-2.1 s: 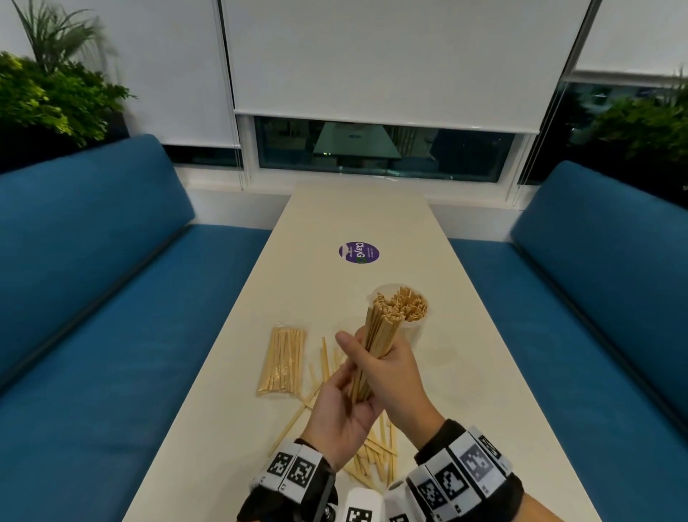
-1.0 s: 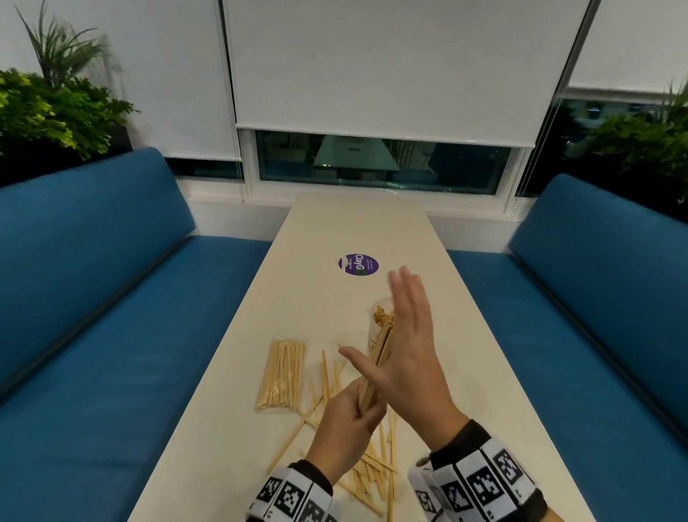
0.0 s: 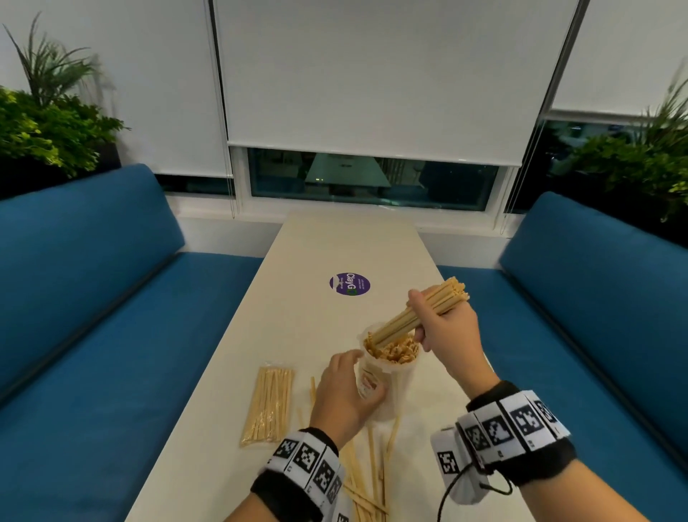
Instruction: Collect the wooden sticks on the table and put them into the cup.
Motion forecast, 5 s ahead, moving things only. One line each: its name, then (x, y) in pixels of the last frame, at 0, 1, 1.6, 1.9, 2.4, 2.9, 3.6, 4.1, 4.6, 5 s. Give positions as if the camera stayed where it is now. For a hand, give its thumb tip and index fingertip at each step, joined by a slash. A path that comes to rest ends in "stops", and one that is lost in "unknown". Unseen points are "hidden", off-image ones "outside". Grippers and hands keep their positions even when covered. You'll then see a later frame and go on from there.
thick bundle of wooden sticks: (417, 313) (385, 319) hidden hidden hidden hidden hidden hidden hidden hidden
bunch of loose wooden sticks: (360, 479) (360, 479) (360, 479) (360, 479) (360, 479) (360, 479) (330, 465) (336, 453) (332, 434) (337, 434)
left hand: (388, 380)/(366, 348) (382, 365)/(354, 327) (398, 293)/(392, 252) (389, 317)/(391, 304) (381, 336)/(374, 318) (289, 471)/(277, 465) (324, 482)/(332, 476) (351, 435)/(356, 459) (336, 409)/(365, 423) (325, 391)/(337, 409)
right hand: (411, 290)/(410, 310) (368, 316)/(384, 329) (373, 317)/(376, 322) (385, 334)/(381, 321) (405, 372)/(422, 342) (338, 471)/(374, 455) (343, 477)/(343, 464) (343, 464)/(331, 461) (332, 443)/(338, 399) (378, 413)/(386, 393)

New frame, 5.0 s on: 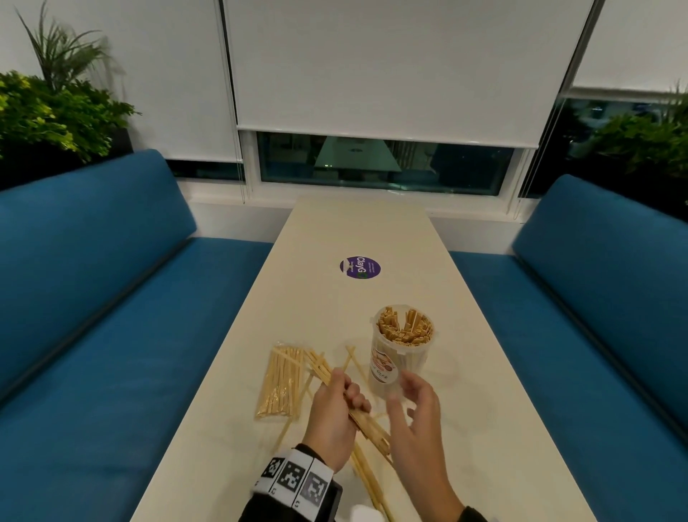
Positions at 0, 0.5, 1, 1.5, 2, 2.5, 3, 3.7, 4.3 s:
bunch of loose wooden sticks: (350, 405) (355, 372) (374, 371) (372, 394) (351, 392) (374, 397) (327, 412) (323, 420) (321, 462)
left hand: (338, 367)/(349, 384) (361, 345)/(374, 367) (388, 364)/(395, 386) (387, 383)/(391, 405) (365, 363)/(372, 383) (392, 391)/(388, 400) (348, 366)/(348, 391) (345, 413)/(341, 422) (340, 463)/(347, 459)
right hand: (390, 388)/(398, 369) (390, 391)/(373, 431) (411, 357)/(405, 353) (414, 350)/(411, 353) (359, 430)/(363, 433) (367, 336)/(358, 296) (382, 365)/(372, 355) (389, 412)/(384, 406) (372, 383)/(372, 381)

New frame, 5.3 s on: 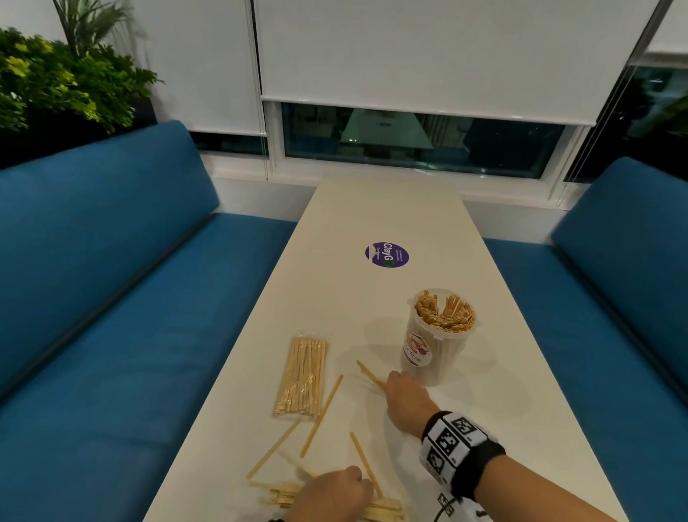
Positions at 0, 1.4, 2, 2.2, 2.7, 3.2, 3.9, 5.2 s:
bunch of loose wooden sticks: (333, 504) (263, 428) (237, 461) (242, 452) (309, 450) (323, 462) (358, 460) (345, 426)
a few thin wooden sticks: (383, 384) (329, 458) (329, 455) (335, 458) (375, 430) (407, 444) (394, 448) hidden
left hand: (348, 492)/(352, 485) (279, 435)/(274, 431) (264, 464)/(252, 474) (279, 449)/(256, 465) (352, 426)/(349, 435) (337, 405)/(342, 435) (370, 401)/(397, 414) (341, 361)/(356, 385)
right hand: (396, 392)/(392, 380) (335, 446)/(325, 424) (331, 446)/(329, 439) (346, 436)/(328, 430) (355, 389)/(357, 417) (379, 376)/(368, 400) (366, 378)/(366, 405) (390, 377)/(380, 403)

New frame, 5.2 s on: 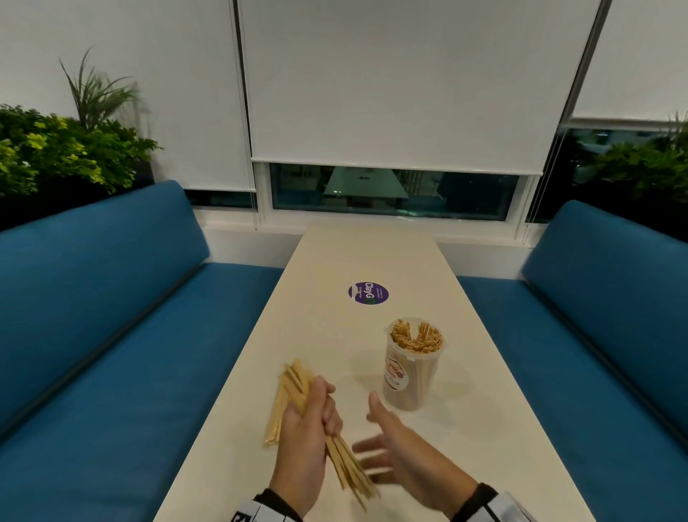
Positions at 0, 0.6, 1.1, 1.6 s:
bunch of loose wooden sticks: (327, 433) (332, 416) (363, 438) (367, 404)
left hand: (322, 375)/(335, 397) (344, 375)/(354, 390) (387, 445)/(382, 415) (354, 392)/(382, 384)
right hand: (367, 392)/(361, 422) (351, 382)/(335, 396) (348, 382)/(329, 407) (340, 384)/(346, 401)

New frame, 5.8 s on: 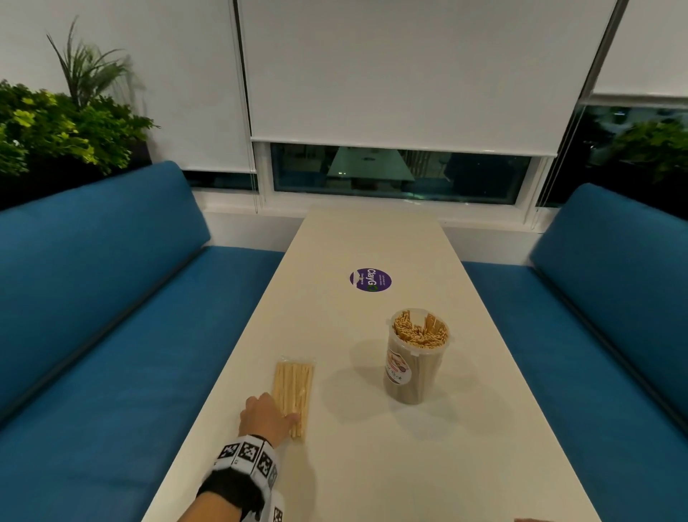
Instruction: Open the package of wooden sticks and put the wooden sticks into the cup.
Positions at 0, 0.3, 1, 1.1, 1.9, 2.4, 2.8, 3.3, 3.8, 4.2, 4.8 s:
clear plastic stick package: hidden hidden (387, 483) (383, 488) (372, 503) (376, 496) (393, 478) (376, 480) (374, 514) (371, 512) hidden
neat stack of flat wooden sticks: hidden hidden (386, 486) (383, 490) (366, 521) (371, 513) (392, 489) (366, 487) (381, 516) (392, 503) (453, 483)

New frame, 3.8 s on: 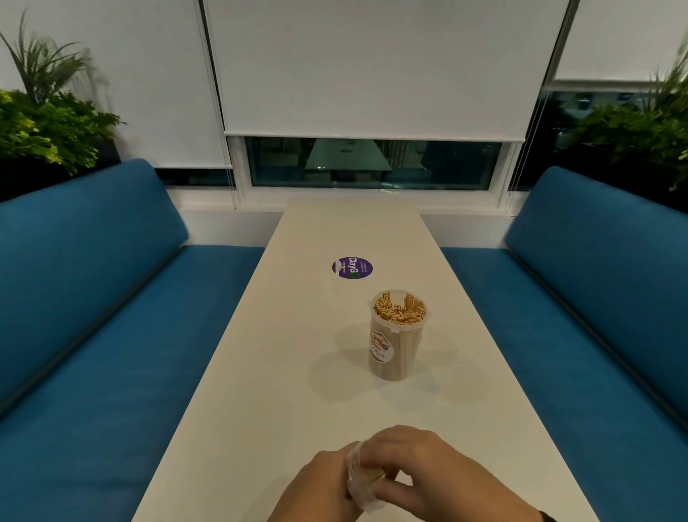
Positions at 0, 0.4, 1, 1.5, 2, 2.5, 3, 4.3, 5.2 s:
neat stack of flat wooden sticks: (368, 476) (378, 464) (431, 438) (384, 392) (417, 318) (421, 275) (412, 290) hidden hidden
left hand: (365, 472)/(375, 465) (359, 489)/(343, 487) (400, 498)/(367, 390) (394, 414)/(381, 426) (423, 352)/(411, 328) (416, 322)/(379, 283) (417, 326)/(382, 286) (419, 325)/(406, 297) (377, 437)/(381, 418)
right hand: (357, 475)/(338, 457) (416, 447)/(409, 442) (483, 434)/(473, 421) (391, 374)/(400, 315) (401, 296)/(403, 316) (414, 259)/(418, 269) (401, 278)/(410, 290) (513, 448)/(507, 436) (381, 417)/(384, 405)

